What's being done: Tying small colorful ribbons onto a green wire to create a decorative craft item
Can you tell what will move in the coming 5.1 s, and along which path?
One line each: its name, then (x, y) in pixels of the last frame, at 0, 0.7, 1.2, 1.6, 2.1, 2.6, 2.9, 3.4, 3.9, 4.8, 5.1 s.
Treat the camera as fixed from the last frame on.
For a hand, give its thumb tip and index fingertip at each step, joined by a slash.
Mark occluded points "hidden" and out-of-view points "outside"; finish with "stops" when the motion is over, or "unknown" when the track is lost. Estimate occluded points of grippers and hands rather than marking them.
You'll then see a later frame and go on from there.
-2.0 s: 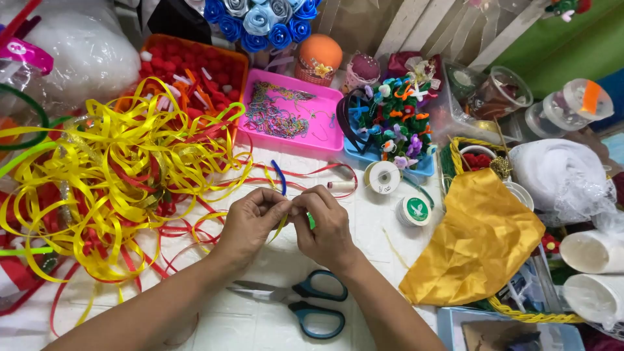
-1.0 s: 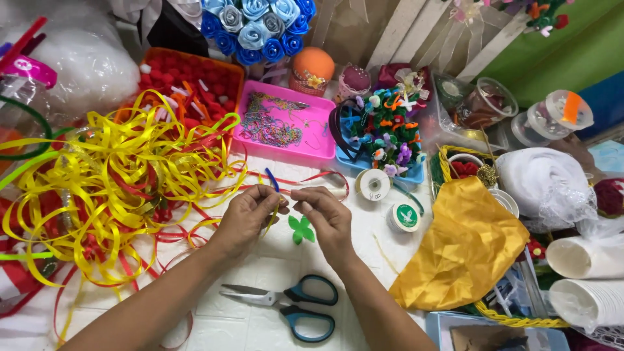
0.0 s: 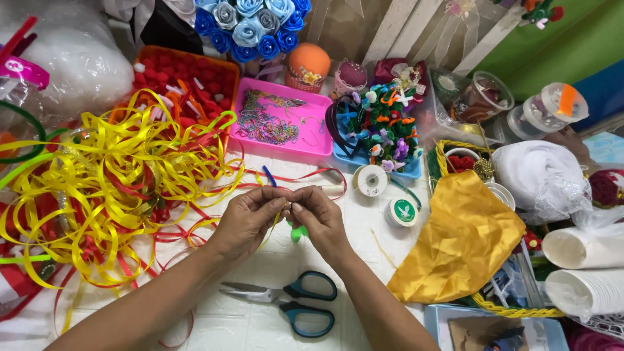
thin yellow ribbon strip: (277, 217) (280, 222) (286, 214) (287, 211) (289, 210) (291, 209) (290, 209) (291, 209) (291, 213) (292, 203) (293, 196)
left hand: (286, 200)/(289, 191) (284, 193)/(289, 186) (286, 194)/(289, 189) (288, 193)/(292, 189) (287, 193)/(292, 190) (289, 195)/(295, 191) (288, 197)/(294, 189) (291, 201)/(294, 190) (291, 204)/(290, 181) (290, 196)/(291, 187) (298, 204)/(296, 193)
right hand: (296, 206)/(290, 198) (304, 194)/(306, 198) (301, 198)/(299, 204) (302, 198)/(296, 199) (304, 198)/(296, 200) (302, 198)/(296, 200) (301, 197)/(296, 200) (301, 198)/(298, 202) (301, 200)/(297, 210) (300, 196)/(296, 198) (300, 197)/(296, 199)

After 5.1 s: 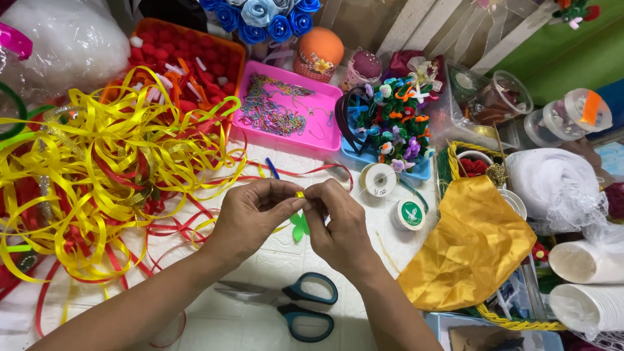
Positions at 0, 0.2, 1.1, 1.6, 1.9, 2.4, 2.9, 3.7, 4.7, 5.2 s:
thin yellow ribbon strip: (299, 196) (296, 200) (294, 207) (285, 198) (299, 207) (324, 205) (384, 241) (277, 187) (254, 162) (221, 159)
sewing needle with white thread: hidden hidden (302, 192) (380, 177) (389, 180) (381, 195) (579, 175) (555, 156) hidden hidden
left hand: (304, 204)/(302, 192) (294, 197)/(297, 190) (292, 201)/(300, 195) (280, 191)/(287, 186) (294, 193)/(297, 187) (332, 240)/(330, 179) (380, 243)/(409, 238) (282, 197)/(322, 164) (260, 161)/(287, 162) (233, 144)/(259, 143)
right hand: (307, 197)/(303, 200) (302, 200)/(299, 200) (312, 189)/(302, 185) (429, 151)/(421, 156) (416, 148)/(415, 152) (390, 192)/(386, 204) outside outside unknown

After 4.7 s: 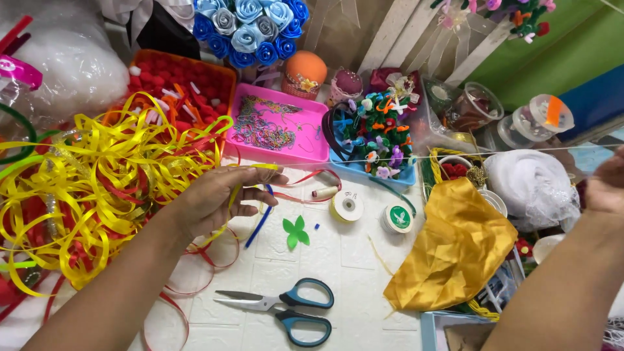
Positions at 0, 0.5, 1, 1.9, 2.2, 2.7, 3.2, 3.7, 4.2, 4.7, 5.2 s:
thin yellow ribbon strip: (249, 174) (218, 173) (253, 173) (283, 183) (306, 191) (301, 197) (297, 194) (294, 195) (298, 194) stops
sewing needle with white thread: hidden hidden hidden (307, 189) (319, 205) (313, 208) (306, 201) (299, 192) (305, 192) (303, 201) (314, 202)
left hand: (254, 172)/(279, 172) (229, 158)/(253, 157) (261, 173)/(286, 176) (278, 189)/(294, 167) (297, 207)/(312, 179) (295, 196)/(306, 190) (290, 193)/(300, 186) (294, 186)/(302, 184) (293, 187)/(301, 194) (293, 191)/(298, 196) (295, 194)/(299, 196)

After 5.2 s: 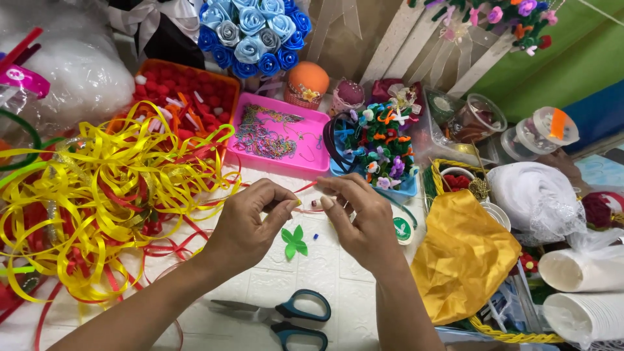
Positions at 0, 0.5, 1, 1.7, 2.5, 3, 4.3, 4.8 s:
thin yellow ribbon strip: (297, 201) (296, 200) (298, 203) (296, 203) (290, 190) (295, 202) (301, 201) (303, 202)
right hand: (321, 196)/(315, 181) (304, 205)/(296, 197) (306, 204)/(298, 202) (304, 205)/(299, 210) (298, 208)/(288, 192) (303, 202)/(295, 198) (307, 200)/(304, 204) (312, 203)/(307, 202)

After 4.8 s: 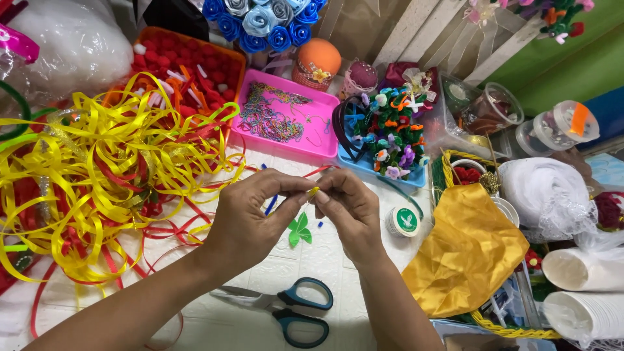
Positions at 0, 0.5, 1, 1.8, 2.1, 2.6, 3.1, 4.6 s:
thin yellow ribbon strip: (313, 191) (314, 194) (311, 198) (308, 192) (307, 192) (304, 191) (299, 189) (256, 170)
left hand: (302, 195)/(312, 184) (305, 194)/(316, 184) (306, 193)/(316, 189) (303, 196)/(303, 195) (303, 199)/(308, 197) (298, 193)/(304, 195) (294, 189)/(300, 195) (262, 146)/(263, 157)
right hand: (322, 192)/(316, 191) (325, 191)/(319, 190) (322, 192)/(315, 192) (314, 192)/(312, 197) (316, 189)/(310, 196) (315, 194)/(305, 196) (311, 195)/(297, 190) (281, 233)/(281, 232)

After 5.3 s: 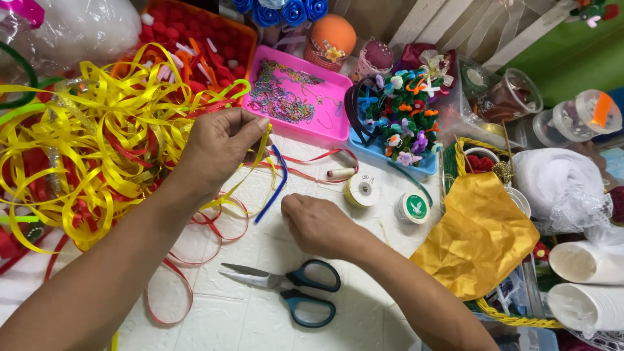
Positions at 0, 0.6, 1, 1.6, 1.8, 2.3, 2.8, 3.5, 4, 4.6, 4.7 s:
thin yellow ribbon strip: (262, 146) (294, 148) (304, 150) (319, 164) (323, 171) (322, 168) (321, 167) (321, 168) (323, 166) (327, 163) (328, 162)
sewing needle with white thread: (284, 207) (319, 154) (326, 150) (352, 162) (336, 164) (333, 163) (334, 162) (333, 161) (333, 159) hidden hidden
left hand: (269, 122)/(268, 131) (301, 117)/(305, 126) (306, 120)/(312, 130) (324, 144)/(327, 154) (325, 153)/(330, 163) (325, 149)/(330, 156) (325, 149)/(332, 153) (326, 148)/(332, 155) (324, 149)/(333, 154) (322, 152)/(325, 159) (324, 152)/(328, 159)
right hand: (292, 217)/(289, 215) (327, 151)/(318, 158) (328, 154)/(316, 159) (360, 164)/(355, 166) (344, 168)/(337, 172) (339, 168)/(336, 174) (343, 166)/(339, 170) stops

